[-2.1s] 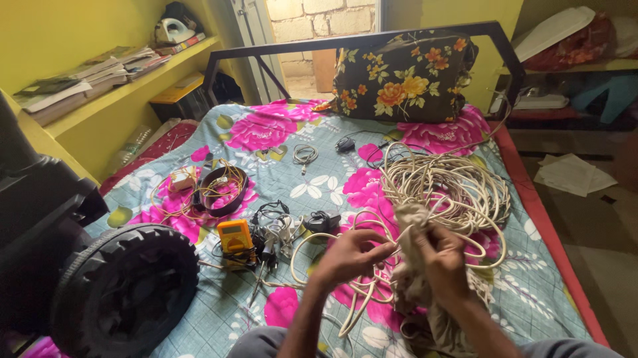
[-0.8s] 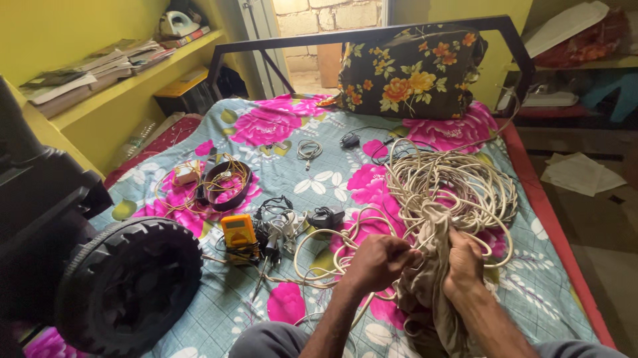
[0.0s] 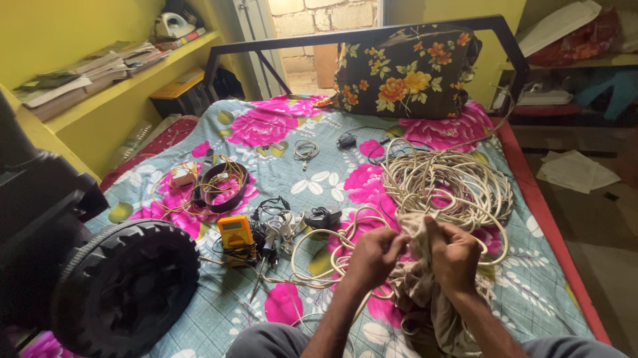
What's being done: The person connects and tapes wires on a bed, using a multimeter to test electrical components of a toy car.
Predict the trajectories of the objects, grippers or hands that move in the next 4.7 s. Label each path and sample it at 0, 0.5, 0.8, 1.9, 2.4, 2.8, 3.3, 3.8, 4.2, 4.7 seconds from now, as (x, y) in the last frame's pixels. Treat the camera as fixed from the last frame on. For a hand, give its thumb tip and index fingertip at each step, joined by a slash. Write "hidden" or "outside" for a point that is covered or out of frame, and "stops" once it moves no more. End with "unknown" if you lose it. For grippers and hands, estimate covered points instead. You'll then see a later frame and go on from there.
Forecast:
beige cloth rag: (423, 280) (425, 288) (432, 299) (431, 283) (419, 264) (402, 261) (439, 329) stops
long tangled cream cable: (441, 195) (445, 197) (445, 196) (444, 199) (436, 194) (424, 191) (451, 216) (470, 221) (465, 223) (478, 217)
left hand: (404, 237)/(403, 245) (409, 258)/(409, 251) (419, 267)/(414, 265) (412, 254)/(403, 261) (380, 224)/(376, 231) (394, 233)/(392, 233) (377, 178)/(377, 190) (361, 144)/(373, 153) (387, 142)/(402, 149) (361, 183)/(370, 191)
right hand: (435, 219)/(430, 234) (412, 232)/(407, 228) (423, 229)/(413, 239) (457, 227)/(445, 232) (429, 236)/(474, 214) (402, 233)/(409, 218) (408, 172)/(401, 178) (385, 195)/(387, 184) (373, 217)/(365, 205) (400, 202)/(398, 199)

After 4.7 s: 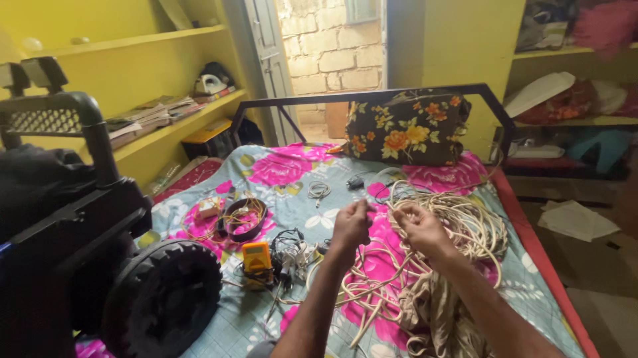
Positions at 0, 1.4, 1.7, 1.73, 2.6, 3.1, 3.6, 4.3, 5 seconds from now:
left hand: (367, 205)/(373, 212) (387, 219)/(392, 225) (385, 207)/(397, 203) (385, 208)/(398, 204) (392, 248)/(395, 260) (369, 209)/(388, 226) (377, 215)/(392, 233) (360, 208)/(365, 220) (367, 205)/(376, 227)
right hand: (397, 219)/(395, 218) (395, 216)/(389, 226) (387, 217)/(373, 223) (387, 217)/(372, 223) (418, 208)/(420, 221) (379, 235)/(368, 245) (375, 251)/(373, 251) (383, 247)/(378, 248) (386, 253)/(382, 247)

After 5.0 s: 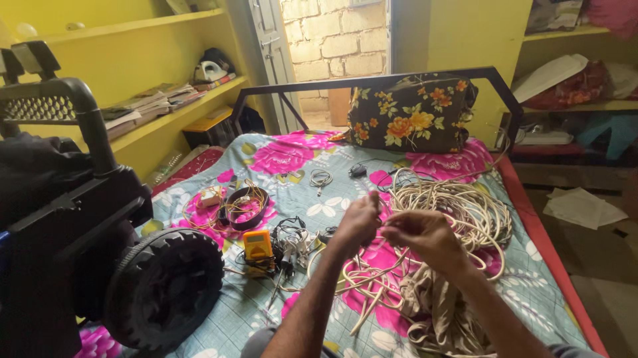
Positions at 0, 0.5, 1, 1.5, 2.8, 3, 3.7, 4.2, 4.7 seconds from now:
left hand: (370, 189)/(379, 211) (391, 198)/(398, 223) (395, 198)/(398, 228) (395, 214)/(392, 217) (394, 217)/(393, 211) (394, 219)/(396, 212) (402, 223)/(402, 216) (395, 219)/(401, 223) (384, 211)/(391, 215)
right hand: (387, 237)/(384, 231) (395, 215)/(398, 212) (399, 220)/(404, 219) (401, 219)/(404, 205) (410, 205)/(407, 205) (412, 213)/(410, 211) (414, 206)/(408, 206) (403, 214)/(407, 208) (394, 220)/(399, 216)

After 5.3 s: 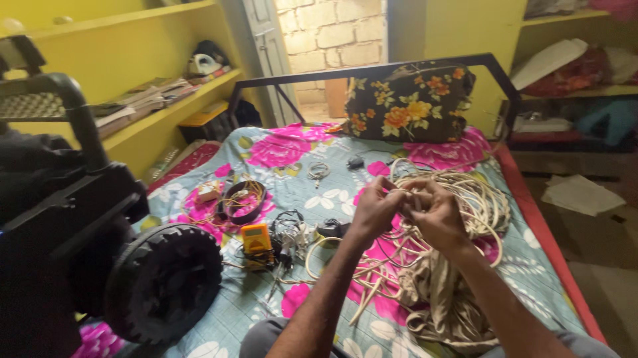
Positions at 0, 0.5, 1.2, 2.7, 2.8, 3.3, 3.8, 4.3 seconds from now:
long tangled cream cable: (461, 207) (446, 203) (451, 201) (452, 206) (448, 205) (459, 208) (472, 209) (454, 206)
left hand: (400, 191)/(395, 193) (365, 169)/(375, 180) (382, 182)/(380, 197) (380, 174)/(380, 191) (379, 174)/(381, 190) (386, 185)/(392, 200) (362, 176)/(370, 194) (384, 177)/(388, 194)
right hand: (402, 201)/(404, 190) (401, 197)/(394, 194) (413, 211)/(407, 208) (393, 198)/(386, 206) (390, 197)/(387, 199) (396, 208)/(399, 190) (430, 186)/(426, 186) (410, 196)/(405, 197)

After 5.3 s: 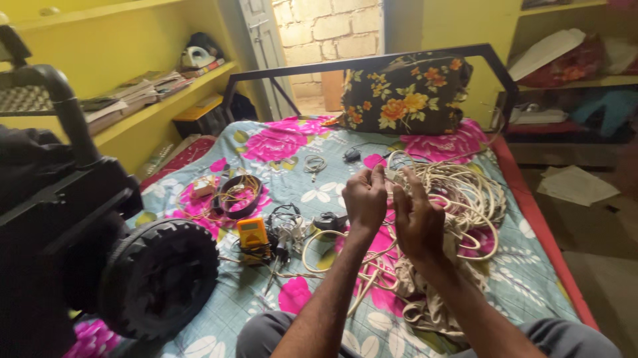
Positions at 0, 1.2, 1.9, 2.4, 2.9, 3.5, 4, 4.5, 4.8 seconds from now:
long tangled cream cable: (453, 201) (461, 201) (456, 200) (454, 199) (455, 200) (458, 203) stops
left hand: (379, 164)/(382, 184) (377, 160)/(385, 177) (381, 167)/(384, 179) (382, 169)/(388, 183) (383, 173)/(385, 184) (375, 172)/(380, 189) (378, 168)/(382, 187) (387, 164)/(398, 180) (391, 169)/(397, 180)
right hand: (397, 189)/(402, 175) (404, 179)/(390, 195) (402, 182)/(393, 194) (403, 183)/(393, 195) (405, 185)/(410, 181) (391, 198)/(399, 195) (425, 171)/(417, 174) (419, 163)/(416, 175) (419, 161)/(416, 175)

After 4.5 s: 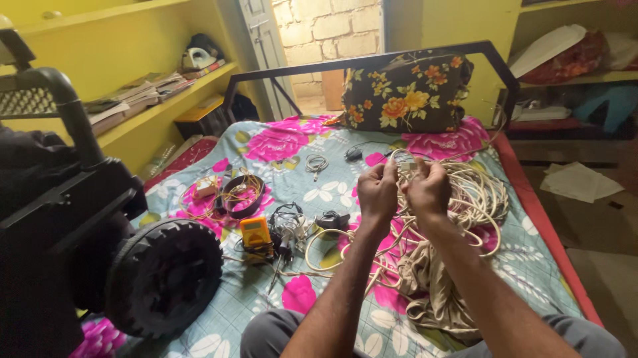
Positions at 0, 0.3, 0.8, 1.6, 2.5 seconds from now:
left hand: (386, 160)/(397, 176) (390, 165)/(396, 176) (395, 173)/(399, 172) (393, 182)/(392, 192) (377, 165)/(376, 160)
right hand: (418, 159)/(415, 171) (418, 157)/(415, 171) (421, 155)/(420, 168) (414, 152)/(407, 162) (400, 156)/(401, 169)

